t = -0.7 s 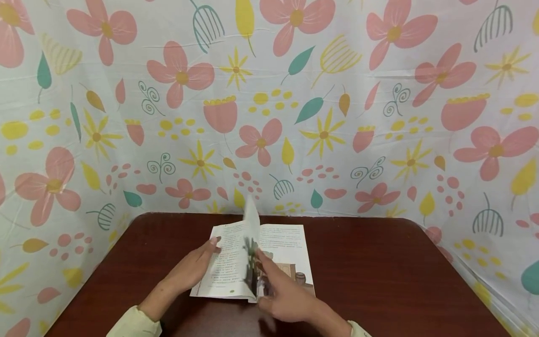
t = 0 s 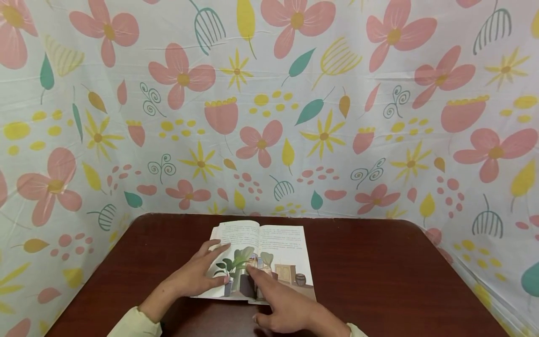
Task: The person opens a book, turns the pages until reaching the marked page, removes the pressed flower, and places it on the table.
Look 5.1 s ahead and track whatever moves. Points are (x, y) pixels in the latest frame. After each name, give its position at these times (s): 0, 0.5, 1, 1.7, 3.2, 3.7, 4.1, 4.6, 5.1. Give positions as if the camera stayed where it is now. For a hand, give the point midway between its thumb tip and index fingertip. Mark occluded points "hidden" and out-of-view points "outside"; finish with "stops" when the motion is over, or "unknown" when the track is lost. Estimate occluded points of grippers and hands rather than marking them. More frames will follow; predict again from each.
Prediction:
left hand: (239, 261) (239, 269) (239, 270) (239, 271) (230, 239) (229, 239) (237, 268) stops
right hand: (259, 289) (265, 290) (270, 294) (273, 295) (266, 272) (260, 295) (265, 288) (271, 294) (278, 294)

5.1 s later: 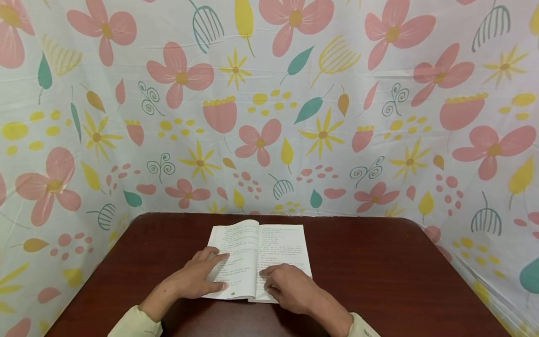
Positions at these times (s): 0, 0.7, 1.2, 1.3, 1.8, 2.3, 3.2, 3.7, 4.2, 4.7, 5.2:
left hand: (237, 270) (236, 270) (237, 264) (235, 253) (220, 231) (237, 266) (238, 268) (238, 268) (238, 269) (238, 263) (218, 232)
right hand: (277, 292) (293, 256) (276, 260) (276, 265) (267, 284) (266, 288) (271, 291) (274, 293) (285, 283) (283, 250) (263, 279)

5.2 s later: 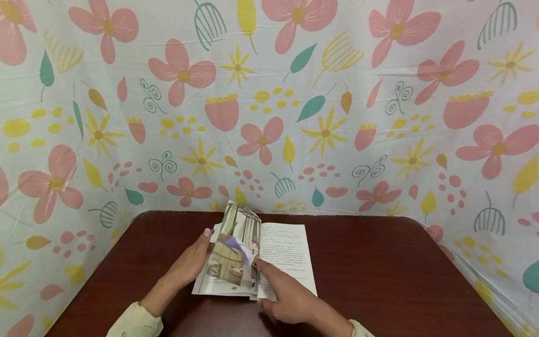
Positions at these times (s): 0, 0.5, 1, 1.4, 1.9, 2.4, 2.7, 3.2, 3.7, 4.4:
left hand: (220, 231) (241, 260) unknown
right hand: (265, 278) (263, 284) (270, 290) (270, 290) (284, 291) (293, 247) (284, 249) (267, 279) (265, 283) (271, 291)

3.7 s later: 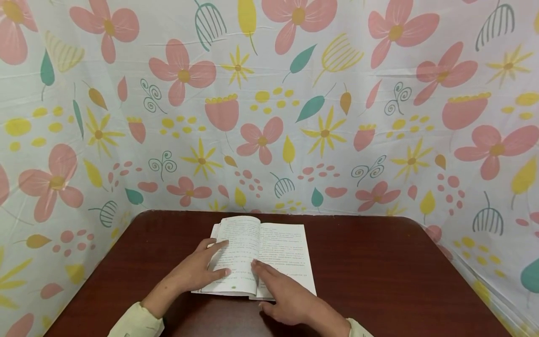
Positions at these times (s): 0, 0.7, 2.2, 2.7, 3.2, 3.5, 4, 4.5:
right hand: (265, 282) (270, 290) (282, 297) (285, 295) (291, 249) (281, 251) (264, 279) (265, 281)

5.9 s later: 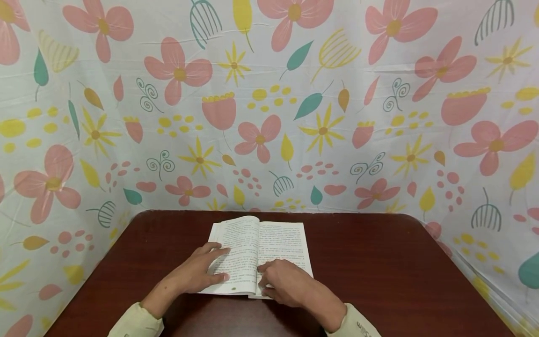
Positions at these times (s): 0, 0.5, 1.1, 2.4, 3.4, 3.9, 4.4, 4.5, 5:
left hand: (238, 263) (238, 263) (238, 262) (240, 263) (240, 264) (240, 264) (239, 265) (239, 264) (223, 234)
right hand: (272, 293) (291, 281) (286, 242) (263, 283) (274, 294) (283, 276) (282, 244) (276, 248) (260, 275)

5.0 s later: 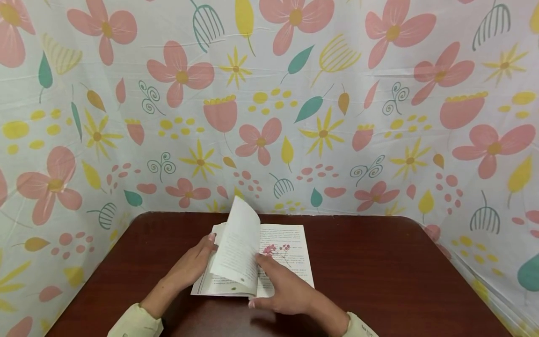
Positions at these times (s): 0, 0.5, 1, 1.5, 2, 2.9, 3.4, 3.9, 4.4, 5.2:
pink pressed flower sprig: (275, 251) (275, 251) (275, 251) (275, 252) (276, 251) (275, 252) (276, 253) (284, 249) (298, 245) (319, 242)
left hand: (224, 236) (234, 249) (238, 266) stops
right hand: (261, 277) (261, 285) (268, 269) (292, 256) (299, 255) (296, 257) (295, 258) (305, 256) (318, 253) (338, 250)

